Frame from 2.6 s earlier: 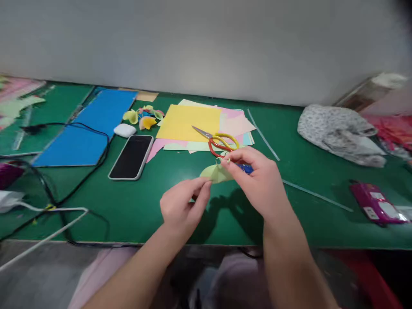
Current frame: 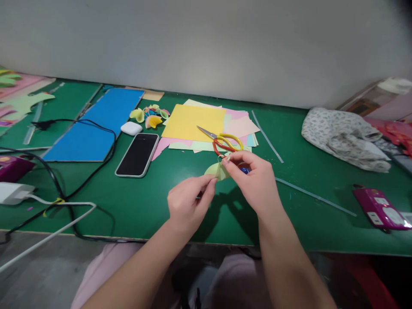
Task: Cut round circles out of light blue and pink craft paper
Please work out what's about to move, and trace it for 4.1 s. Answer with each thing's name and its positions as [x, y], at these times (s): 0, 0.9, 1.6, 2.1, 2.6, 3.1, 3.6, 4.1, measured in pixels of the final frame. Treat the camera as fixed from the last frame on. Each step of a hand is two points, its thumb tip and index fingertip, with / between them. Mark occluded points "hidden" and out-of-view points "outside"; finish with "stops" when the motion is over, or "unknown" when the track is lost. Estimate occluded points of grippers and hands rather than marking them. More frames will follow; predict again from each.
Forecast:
green and yellow folded paper ornament with loop: [218, 171] [203, 175] [199, 176] [201, 176] [199, 175] [205, 171] [207, 167] [208, 169]
left hand: [213, 180]/[214, 182] [211, 173]/[201, 156] [208, 173]/[197, 155] [209, 173]/[201, 155] [207, 172]/[199, 155] [212, 174]/[205, 166] [209, 173]/[209, 172] [209, 173]/[209, 173]
right hand: [225, 162]/[224, 166] [216, 165]/[217, 171] [213, 167]/[213, 170] [215, 167]/[214, 170] [214, 169]/[214, 171] [219, 165]/[220, 169] stops

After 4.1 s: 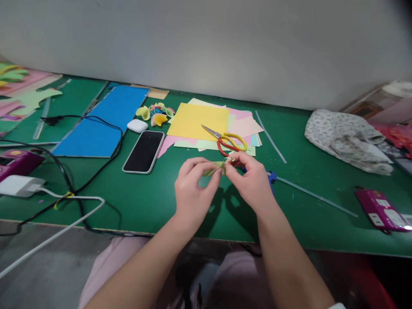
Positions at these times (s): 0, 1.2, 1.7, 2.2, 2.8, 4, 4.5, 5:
left hand: [216, 170]/[217, 170] [213, 164]/[208, 167] [212, 166]/[209, 168] [215, 169]/[214, 168] [218, 171]/[219, 172] [216, 169]/[217, 169] stops

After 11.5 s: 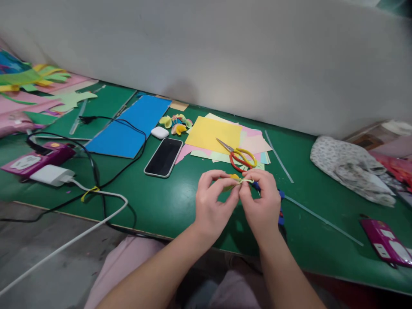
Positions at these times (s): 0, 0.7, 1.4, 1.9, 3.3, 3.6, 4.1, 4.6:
left hand: [236, 185]/[237, 185] [237, 186]/[237, 186] [237, 187]/[237, 186] [237, 187]/[237, 186] [237, 185]/[237, 186] [237, 186]/[238, 186] [238, 186]/[238, 186] [224, 174]/[223, 175]
right hand: [246, 182]/[245, 184] [248, 184]/[246, 185] [248, 185]/[246, 186] [249, 184]/[246, 185] [249, 183]/[247, 186] [249, 184]/[247, 187] [248, 184]/[247, 186] [268, 177]/[265, 176]

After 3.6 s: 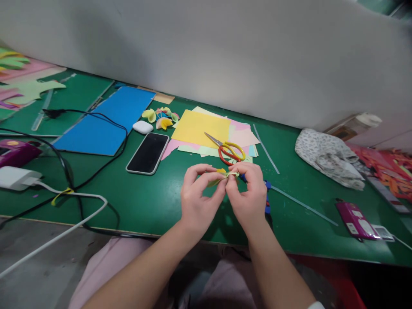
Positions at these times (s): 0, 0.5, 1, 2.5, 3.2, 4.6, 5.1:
green and yellow folded paper ornament with loop: [221, 173] [221, 172] [218, 169] [219, 170] [220, 170] [213, 164] [171, 126]
left hand: [223, 179]/[224, 179] [224, 179]/[223, 179] [209, 168]/[209, 169] [210, 169]/[210, 169] [211, 169]/[211, 170] [205, 166]/[206, 166] [170, 126]/[169, 127]
right hand: [234, 177]/[232, 179] [233, 177]/[232, 178] [253, 168]/[249, 168] [257, 193]/[263, 180] [255, 193]/[262, 181] [242, 175]/[238, 177] [255, 175]/[247, 175]

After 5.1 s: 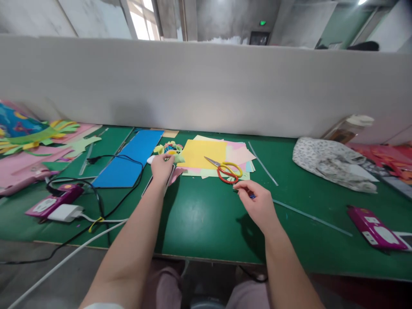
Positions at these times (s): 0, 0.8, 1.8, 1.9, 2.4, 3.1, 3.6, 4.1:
green and yellow folded paper ornament with loop: [175, 157] [172, 158] [228, 182] [228, 182] [229, 182] [226, 185] [225, 183] [225, 189]
left hand: [174, 157]/[174, 158] [171, 161]/[167, 158] [219, 184]/[223, 183] [220, 184]/[224, 184] [216, 178]/[214, 174] [221, 190]/[210, 168] stops
right hand: [242, 190]/[236, 191] [250, 186]/[247, 188] [233, 187]/[232, 185] [235, 186]/[234, 185] [240, 186]/[236, 187] [237, 187]/[234, 184] [234, 188]/[231, 186] [234, 190]/[230, 185]

